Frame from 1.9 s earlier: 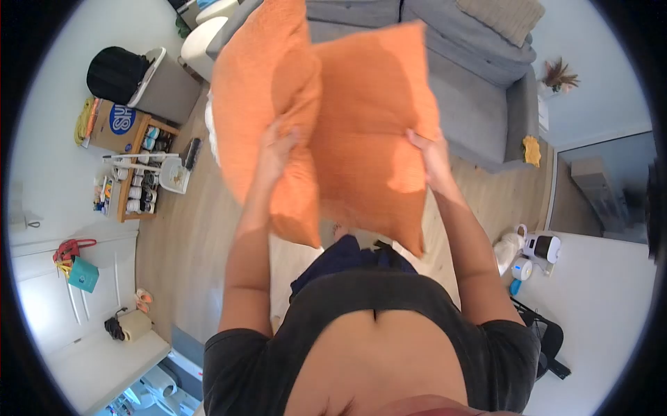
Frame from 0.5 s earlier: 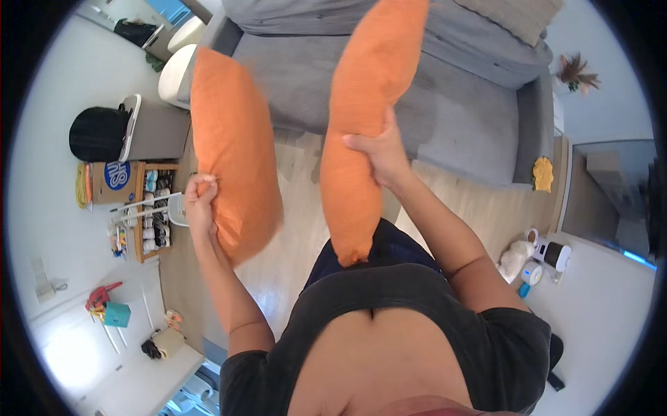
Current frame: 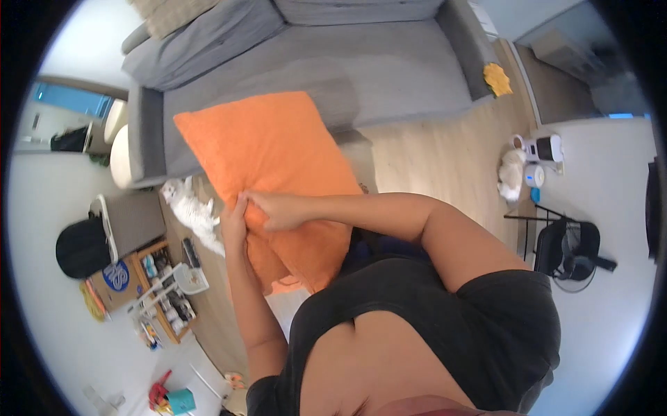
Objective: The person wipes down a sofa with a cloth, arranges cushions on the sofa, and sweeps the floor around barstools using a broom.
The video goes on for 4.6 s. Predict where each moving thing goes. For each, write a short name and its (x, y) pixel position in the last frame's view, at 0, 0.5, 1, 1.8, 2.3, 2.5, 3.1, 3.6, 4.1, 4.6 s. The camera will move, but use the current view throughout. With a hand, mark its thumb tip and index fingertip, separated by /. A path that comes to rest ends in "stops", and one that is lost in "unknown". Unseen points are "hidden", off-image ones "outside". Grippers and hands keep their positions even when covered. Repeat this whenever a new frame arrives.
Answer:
orange cushion: (269, 262) (335, 264) (437, 201) (441, 210) (428, 224) (414, 230) (404, 234) (403, 236) (418, 235) (440, 222)
orange cushion: (273, 172) (325, 156) (396, 128) (378, 145) (367, 179) (357, 190) (349, 196) (350, 198) (360, 202) (375, 201)
yellow and green cloth: (497, 79) (497, 79) (498, 81) (459, 95) (384, 90) (403, 66) (361, 92) (346, 137) (418, 50) (441, 30)
left hand: (242, 194)/(247, 195) (305, 198)/(302, 197) (405, 154)/(389, 157) (401, 176)/(386, 187) (386, 210)/(375, 217) (375, 219)/(367, 227) (364, 230)/(359, 234) (358, 229)/(354, 235) (372, 232)/(370, 237) (402, 227)/(402, 234)
right hand: (264, 215)/(247, 186) (476, 85)/(478, 79) (499, 89)/(499, 84) (464, 94)/(461, 89) (384, 95)/(380, 97) (409, 73)/(408, 73) (368, 96)/(363, 96) (347, 131)/(343, 134) (416, 57)/(417, 57) (440, 31)/(440, 29)

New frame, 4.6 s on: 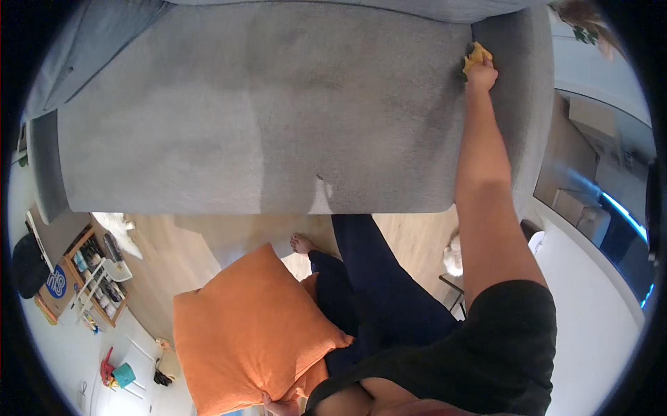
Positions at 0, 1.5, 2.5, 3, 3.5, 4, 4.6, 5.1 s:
orange cushion: (311, 381) (225, 383) (176, 344) (171, 342) (155, 339) (136, 331) (125, 337) (121, 334)
orange cushion: (250, 331) (174, 318) (143, 306) (138, 301) (129, 283) (117, 271) (110, 280) (104, 291)
yellow and green cloth: (476, 58) (349, 88) (151, 208) (132, 258) (154, 99) (177, 28) (69, 160) (96, 246)
left hand: (261, 392)/(268, 379) (177, 367)/(180, 357) (138, 334)/(142, 327) (134, 331)/(138, 325) (123, 325)/(130, 320) (108, 318)/(117, 314) (103, 323)/(113, 322) (102, 326)/(110, 324)
right hand: (474, 59)/(475, 55) (331, 81)/(333, 73) (156, 205)/(152, 203) (127, 242)/(124, 241) (157, 116)/(161, 116) (173, 28)/(172, 22) (69, 160)/(71, 157) (93, 230)/(93, 229)

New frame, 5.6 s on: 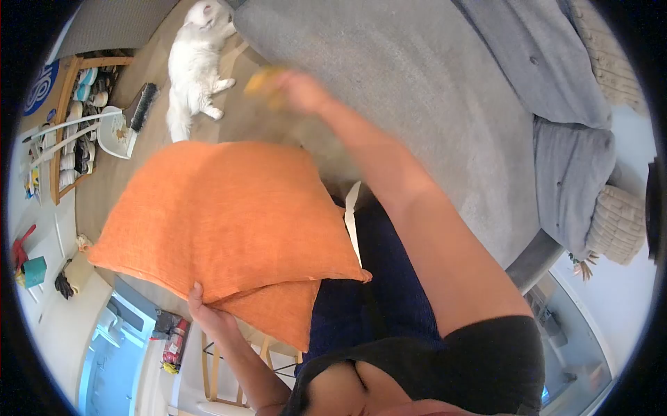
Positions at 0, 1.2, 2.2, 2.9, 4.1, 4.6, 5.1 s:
orange cushion: (281, 310) (251, 248) (231, 255) (242, 323) (236, 339) (200, 362) (149, 308)
orange cushion: (224, 218) (207, 114) (188, 124) (190, 210) (177, 268) (128, 307) (97, 200)
yellow and green cloth: (267, 84) (477, 27) outside (298, 26) (254, 133) (97, 163) hidden
left hand: (196, 284)/(194, 271) (156, 192)/(160, 189) (142, 206)/(147, 204) (163, 290)/(165, 282) (170, 325)/(173, 313) (128, 356)/(129, 337) (70, 290)/(79, 275)
right hand: (296, 84)/(287, 77) (467, 39)/(473, 41) outside (327, 54)/(314, 44) (289, 121)/(283, 116) (187, 96)/(170, 104) unknown

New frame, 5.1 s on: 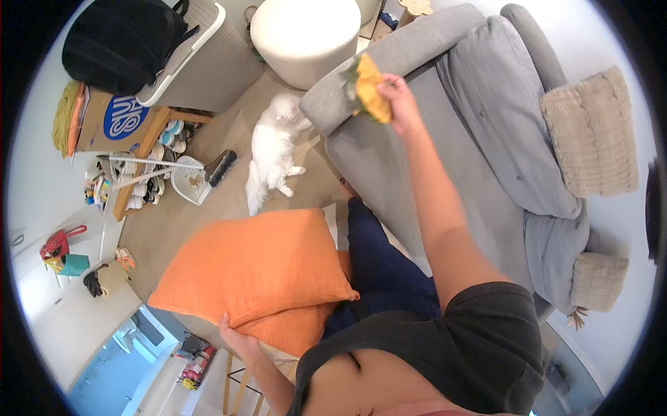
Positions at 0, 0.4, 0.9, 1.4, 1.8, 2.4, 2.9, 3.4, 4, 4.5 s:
orange cushion: (292, 327) (282, 306) (290, 273) (292, 285) (298, 296) (283, 317) (265, 317) (265, 313) (247, 333) (217, 350)
orange cushion: (255, 265) (250, 218) (270, 183) (260, 193) (253, 214) (234, 246) (214, 252) (213, 242) (195, 271) (270, 361)
yellow and green cloth: (368, 88) (373, 67) (441, 27) (423, 46) (352, 60) (310, 125) (298, 26) stops
left hand: (226, 315)/(225, 305) (213, 272)/(214, 265) (224, 231)/(223, 229) (223, 245)/(219, 241) (224, 266)/(221, 261) (217, 297)/(216, 288) (207, 297)/(207, 287) (202, 285)/(202, 278) (190, 287)/(194, 277) (132, 323)/(144, 327)
right hand: (376, 88)/(377, 79) (377, 69)/(379, 52) (435, 28)/(433, 24) (410, 46)/(408, 37) (356, 59)/(353, 56) (302, 115)/(294, 113) (320, 14)/(322, 10) outside/(293, 9) (232, 314)/(220, 284) (312, 370)/(300, 364)

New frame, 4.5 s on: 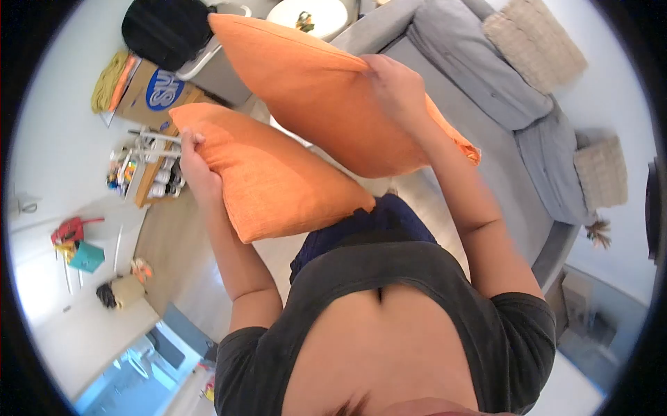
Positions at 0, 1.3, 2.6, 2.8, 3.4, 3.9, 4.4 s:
orange cushion: (269, 177) (509, 203) stops
orange cushion: (339, 99) (567, 164) (514, 75) (515, 73) (527, 69) stops
left hand: (190, 131)/(200, 139) (601, 99)/(593, 78) outside outside outside (501, 18)/(505, 10) (506, 27)/(505, 21)
right hand: (373, 75)/(365, 62) (592, 179)/(595, 169) (576, 126)/(576, 122) (572, 118)/(572, 114) (576, 99)/(574, 96) (565, 99)/(569, 95) (564, 95)/(568, 90)

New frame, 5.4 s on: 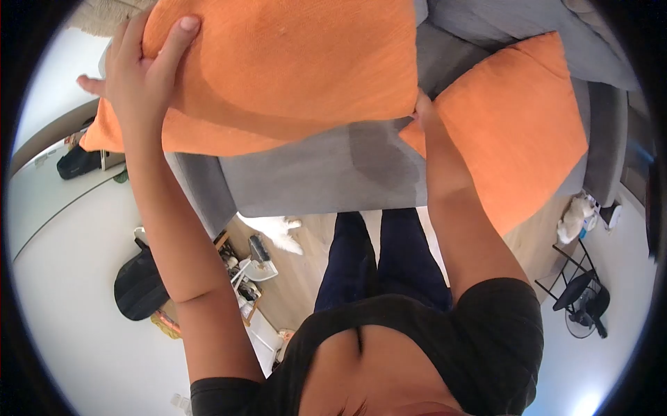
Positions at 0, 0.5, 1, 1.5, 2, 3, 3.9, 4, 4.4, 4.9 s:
orange cushion: (502, 130) (502, 130) (502, 130) (502, 130) (502, 130) (502, 130) (502, 130) (502, 130) (505, 128) (526, 134)
orange cushion: (281, 62) (257, 81) (252, 88) (252, 78) (249, 86) (256, 74) (279, 61) stops
left hand: (198, 21)/(163, 10) (102, 160)/(100, 170) (96, 153)/(98, 150) (101, 151)/(95, 139) (97, 146)/(96, 136) (78, 127)/(77, 127) (484, 186)/(495, 170) (507, 176)/(515, 159) (524, 81)/(508, 56) (582, 141)/(574, 137)
right hand: (412, 75)/(398, 82) (376, 15)/outside (359, 18)/outside (372, 36)/(395, 2) (354, 27)/outside outside (532, 227)/(531, 220) (548, 218)/(547, 210) (575, 181)/(573, 180) (578, 192)/(583, 193)

